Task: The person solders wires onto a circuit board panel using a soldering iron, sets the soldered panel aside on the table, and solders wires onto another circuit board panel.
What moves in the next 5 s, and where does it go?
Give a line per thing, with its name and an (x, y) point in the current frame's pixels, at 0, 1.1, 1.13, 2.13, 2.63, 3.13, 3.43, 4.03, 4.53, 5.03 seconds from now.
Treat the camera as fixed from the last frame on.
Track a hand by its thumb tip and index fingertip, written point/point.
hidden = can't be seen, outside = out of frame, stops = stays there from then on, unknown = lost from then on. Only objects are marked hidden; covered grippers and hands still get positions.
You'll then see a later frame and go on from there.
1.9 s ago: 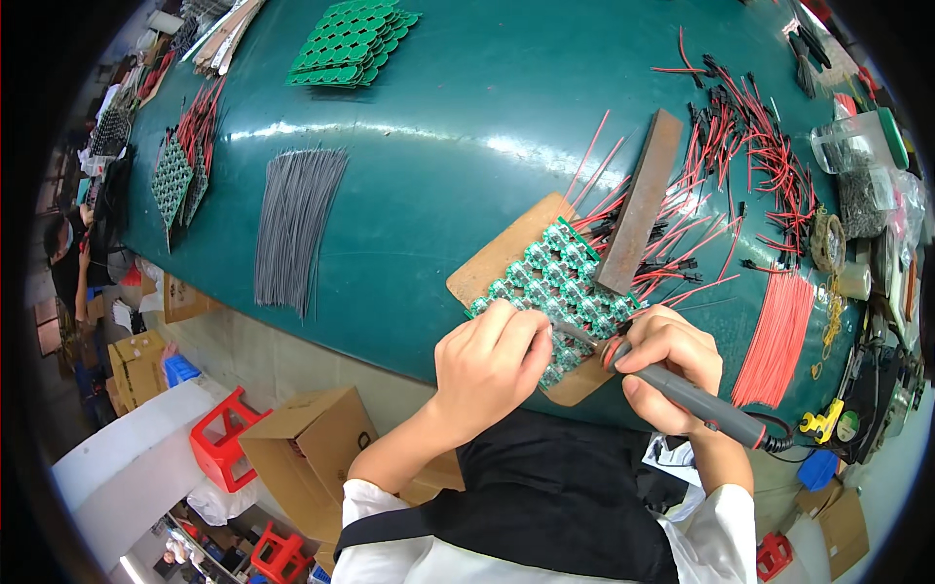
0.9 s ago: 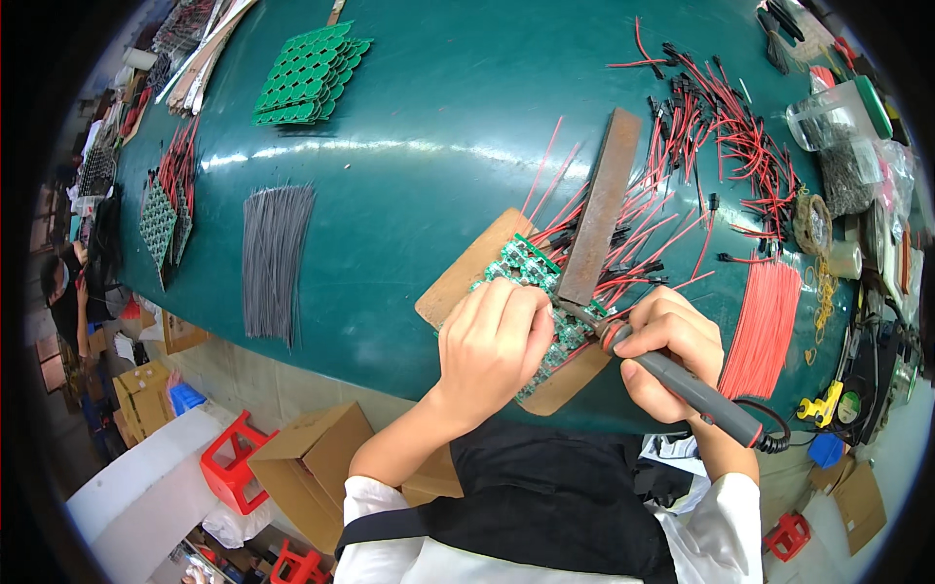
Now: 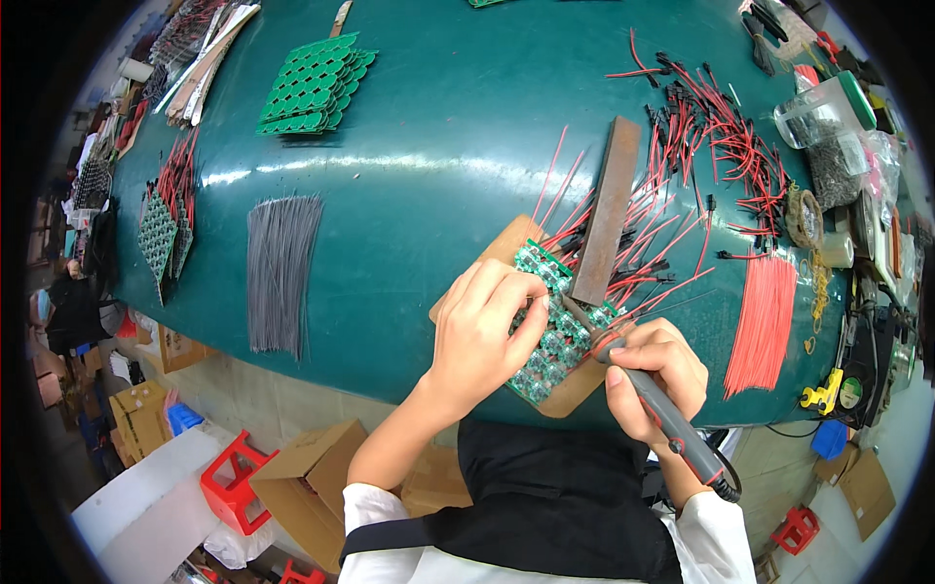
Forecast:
grey and red soldering iron: (653, 399) (630, 412) (630, 413) (612, 451) (598, 450) (583, 468) (586, 463) (612, 404) (630, 387) (586, 449)
thin solder wire: (549, 296) (539, 311) (539, 311) (501, 352) (493, 341) (493, 362) (478, 358) (490, 358) (503, 343) (482, 364)
left hand: (536, 299)/(536, 293) (525, 316)/(523, 311) (524, 317)/(522, 312) (492, 350)/(490, 346) (483, 347)/(479, 342) (486, 365)/(483, 359) (474, 365)/(469, 360) (481, 363)/(475, 361) (495, 348)/(491, 346) (478, 364)/(472, 360)
right hand: (610, 368)/(622, 354) (590, 380)/(599, 368) (591, 379)/(599, 367) (574, 421)/(581, 411) (559, 415)/(562, 407) (544, 433)/(546, 427) (548, 430)/(550, 422) (562, 402)/(559, 386) (580, 385)/(577, 369) (545, 423)/(548, 415)

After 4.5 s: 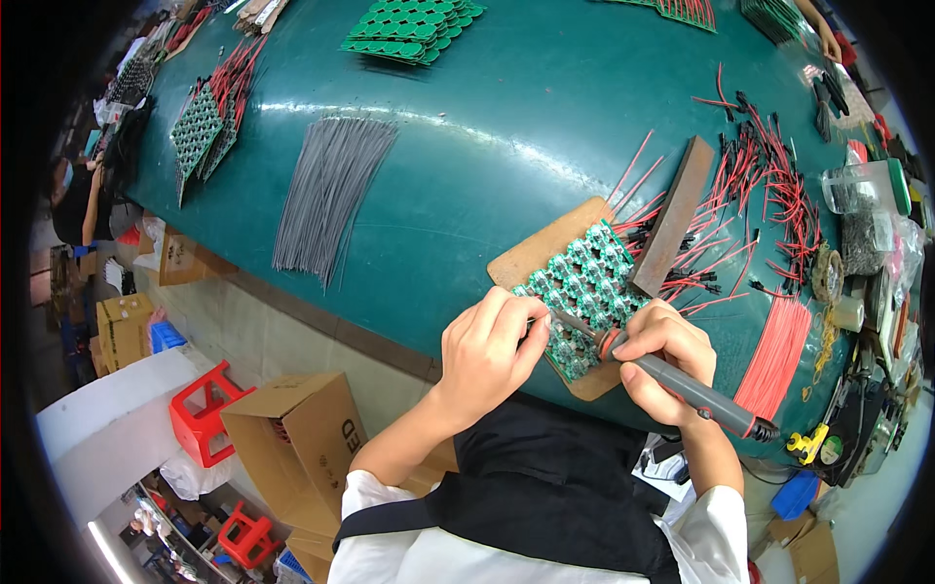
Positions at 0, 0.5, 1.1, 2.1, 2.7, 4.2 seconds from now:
grey and red soldering iron: (671, 378) (619, 431) (698, 361) (702, 351) (710, 366) (681, 366)
thin solder wire: (549, 314) (523, 330) (560, 303) (584, 284) (601, 273) (569, 253)
left hand: (538, 318)/(538, 313) (518, 330)/(515, 324) (546, 306)/(548, 303) (573, 288)/(577, 286) (588, 278)/(590, 275) (567, 258)/(564, 252)
right hand: (622, 368)/(625, 351) (581, 399)/(591, 390) (653, 354)/(656, 335) (661, 340)/(661, 323) (668, 341)/(674, 324) (641, 329)/(653, 313)

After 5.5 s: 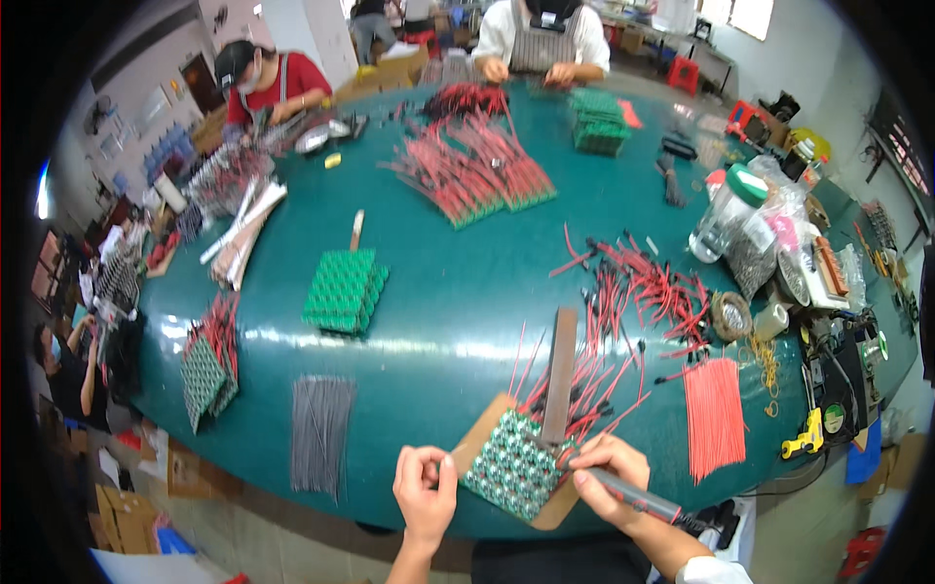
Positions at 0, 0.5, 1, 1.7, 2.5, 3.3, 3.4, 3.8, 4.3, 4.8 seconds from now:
grey and red soldering iron: (631, 493) (609, 476) (602, 473) (576, 505) (563, 525) (550, 537) (549, 538) (571, 504) (566, 495) (578, 474)
thin solder wire: (451, 456) (467, 458) (483, 459) (490, 463) (486, 475) (475, 490) (477, 487) (465, 491) (475, 485) (483, 473)
left hand: (447, 457)/(443, 460) outside/(246, 581) (478, 462)/(472, 460) (485, 465)/(481, 462) (480, 480)/(475, 477) (472, 491)/(467, 488) (473, 490)/(468, 488) (464, 492)/(457, 489) (469, 490)/(465, 491) (480, 478)/(475, 477)
right hand: (574, 473)/(577, 463) (570, 472)/(569, 461) (566, 475)/(564, 464) (542, 496)/(542, 483) (533, 513)/(530, 504) (524, 526)/(521, 518) (522, 526)/(519, 518) (539, 509)/(533, 499) (532, 504)/(521, 493) (541, 485)/(534, 476)

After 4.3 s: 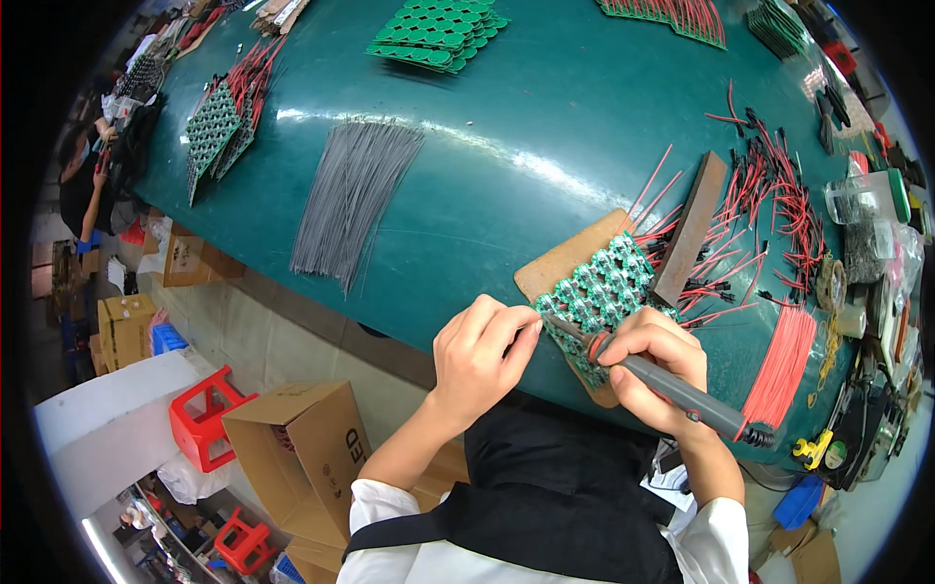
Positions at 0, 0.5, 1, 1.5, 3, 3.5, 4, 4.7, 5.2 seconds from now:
grey and red soldering iron: (660, 381) (685, 361) (705, 351) (708, 359) (715, 330) (728, 322) (728, 348) (722, 345) (696, 354)
thin solder wire: (541, 318) (557, 306) (564, 296) (544, 298) (592, 265) (604, 258) (587, 226) (591, 245) (595, 247)
left hand: (529, 322)/(525, 322) (550, 310)/(547, 307) (559, 298)/(556, 293) (543, 299)/(541, 294) (580, 266)/(579, 260) (596, 264)/(595, 260) (589, 228)/(585, 224) (586, 246)/(583, 244) (590, 250)/(586, 245)
right hand: (613, 374)/(609, 356) (634, 354)/(633, 338) (659, 344)/(657, 327) (660, 356)/(654, 341) (681, 325)/(673, 310) (690, 311)/(683, 300) (687, 325)/(695, 304) (680, 324)/(688, 307) (656, 317)/(667, 300)

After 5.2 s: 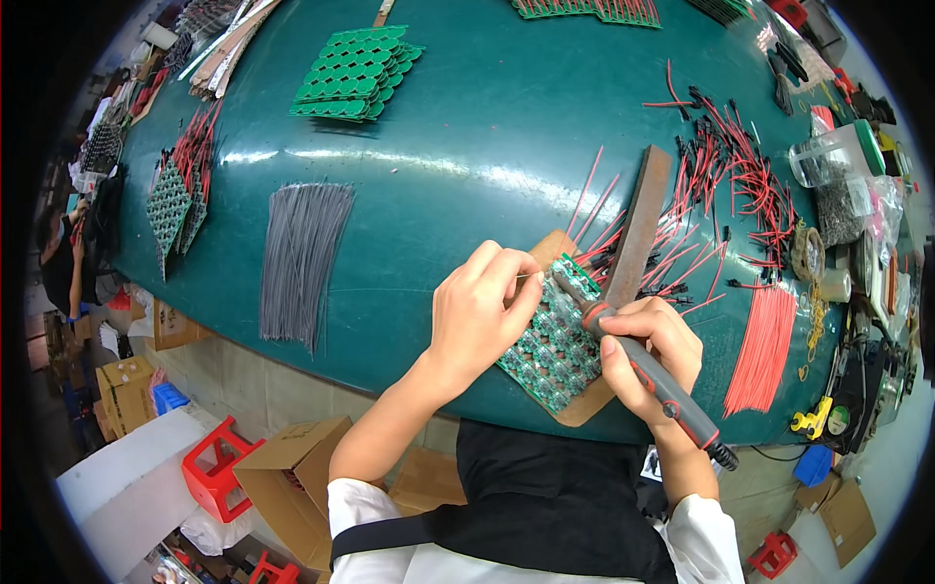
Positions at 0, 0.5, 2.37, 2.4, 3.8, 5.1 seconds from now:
grey and red soldering iron: (650, 371) (675, 363) (620, 403) (617, 403) (593, 423) (589, 440)
thin solder wire: (538, 273) (542, 280) (503, 306) (505, 306) (479, 316) (467, 330)
left hand: (533, 277)/(528, 273) (536, 280)/(530, 278) (499, 304)/(495, 301) (500, 306)/(495, 303) (475, 319)/(470, 315) (466, 332)/(462, 327)
right hand: (604, 338)/(612, 321) (629, 346)/(632, 329) (582, 378)/(588, 363) (578, 378)/(583, 363) (551, 394)/(555, 381) (551, 409)/(555, 394)

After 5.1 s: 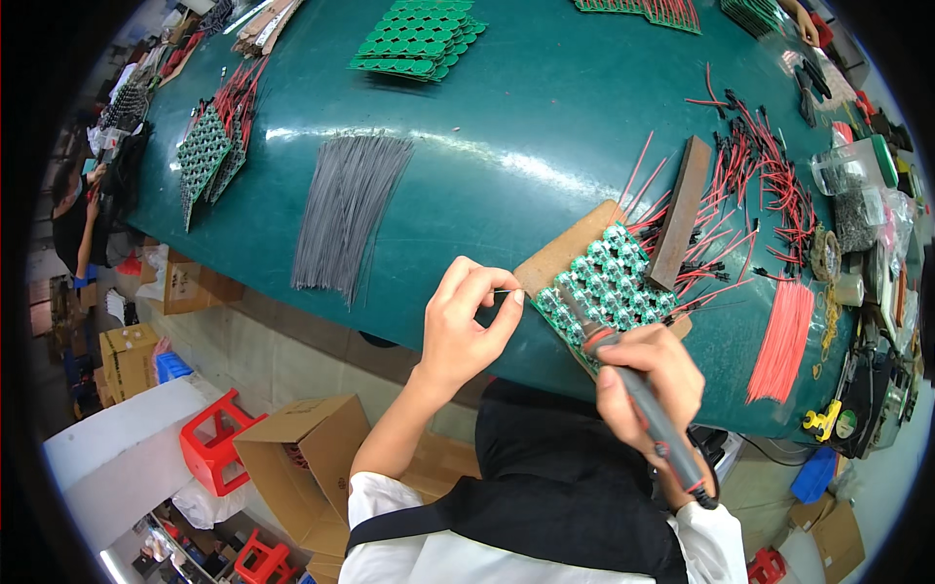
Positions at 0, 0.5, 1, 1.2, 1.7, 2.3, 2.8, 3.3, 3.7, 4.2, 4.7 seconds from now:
grey and red soldering iron: (641, 397) (834, 346) (692, 269) (694, 239) (681, 241) (804, 356) (744, 447) (705, 417) (677, 445) (564, 412) (839, 453)
green circuit board panel with red wires: (605, 295) (605, 295) (601, 294) (591, 289) (167, 171) (190, 172) stops
thin solder wire: (516, 291) hidden hidden hidden hidden (76, 304) (182, 339) (312, 364) (399, 375) (342, 350) (733, 463)
left hand: (514, 293)/(511, 287) (478, 272)/(487, 271) (547, 296)/(528, 281) (528, 287)/(517, 273) (150, 249)/(155, 247) (72, 306)/(100, 349) (817, 447)/(775, 439) (674, 499)/(664, 483) (322, 339)/(317, 339) (238, 311)/(242, 304) (383, 523)/(379, 500)
right hand: (604, 367)/(613, 348) (833, 308)/(839, 300) (689, 263)/(683, 256) (692, 244)/(690, 234) (685, 249)/(667, 229) (788, 331)/(798, 344) (734, 406)/(763, 407) (663, 408)/(711, 396) (604, 420)/(668, 422) (501, 415)/(551, 419) (838, 424)/(845, 429)

